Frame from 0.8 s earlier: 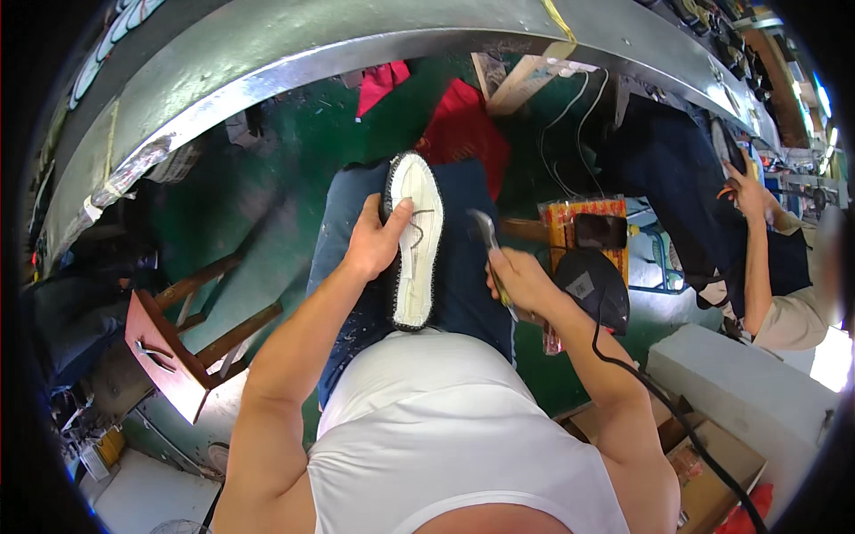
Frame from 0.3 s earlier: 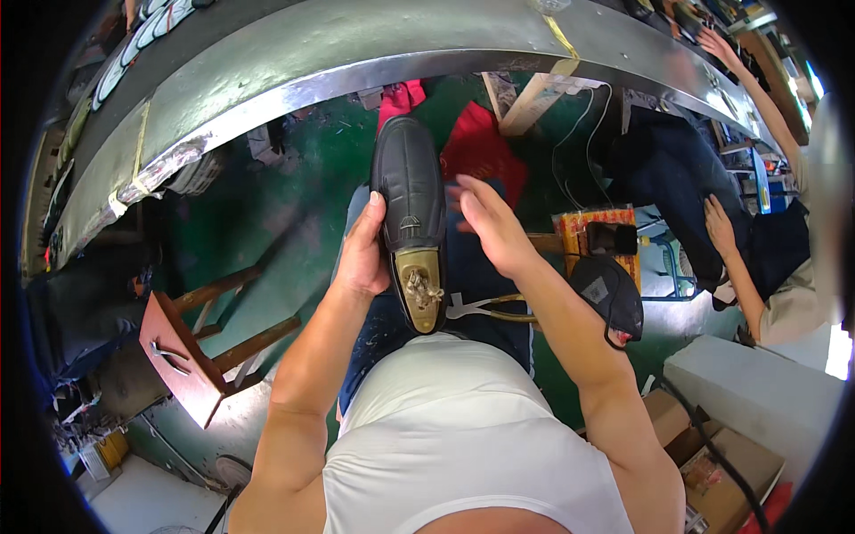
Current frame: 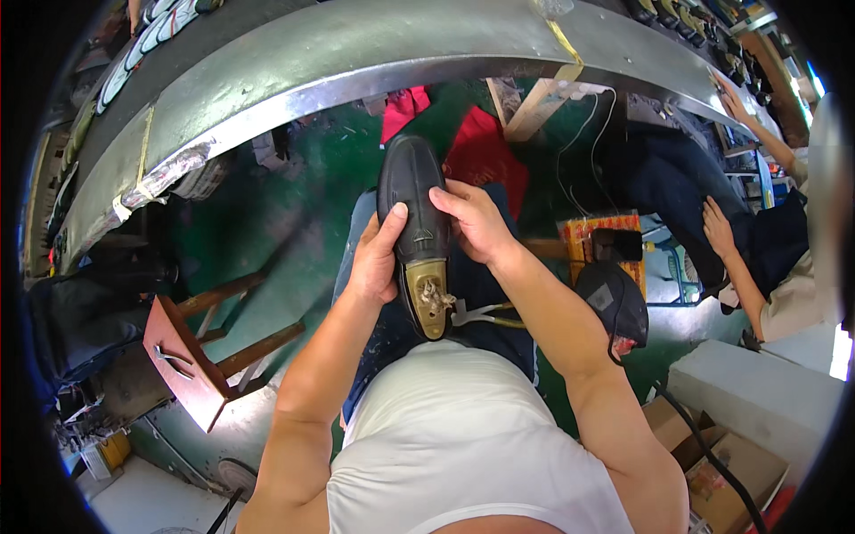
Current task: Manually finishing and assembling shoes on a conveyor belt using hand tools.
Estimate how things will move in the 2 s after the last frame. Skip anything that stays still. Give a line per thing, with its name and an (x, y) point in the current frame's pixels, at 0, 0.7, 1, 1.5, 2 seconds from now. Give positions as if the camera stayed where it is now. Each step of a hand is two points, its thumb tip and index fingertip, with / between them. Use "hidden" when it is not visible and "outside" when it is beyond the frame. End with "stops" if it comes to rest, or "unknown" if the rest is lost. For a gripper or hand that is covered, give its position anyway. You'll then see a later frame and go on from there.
black leather shoe on a last: (417, 234) (376, 95) (358, 37) outside outside
left hand: (396, 203)/(411, 199) (412, 136)/(349, 105) (367, 63)/(346, 40) outside outside
right hand: (435, 188)/(416, 191) (411, 161)/(421, 105) (446, 58)/(454, 42) outside (488, 73)/(488, 54)

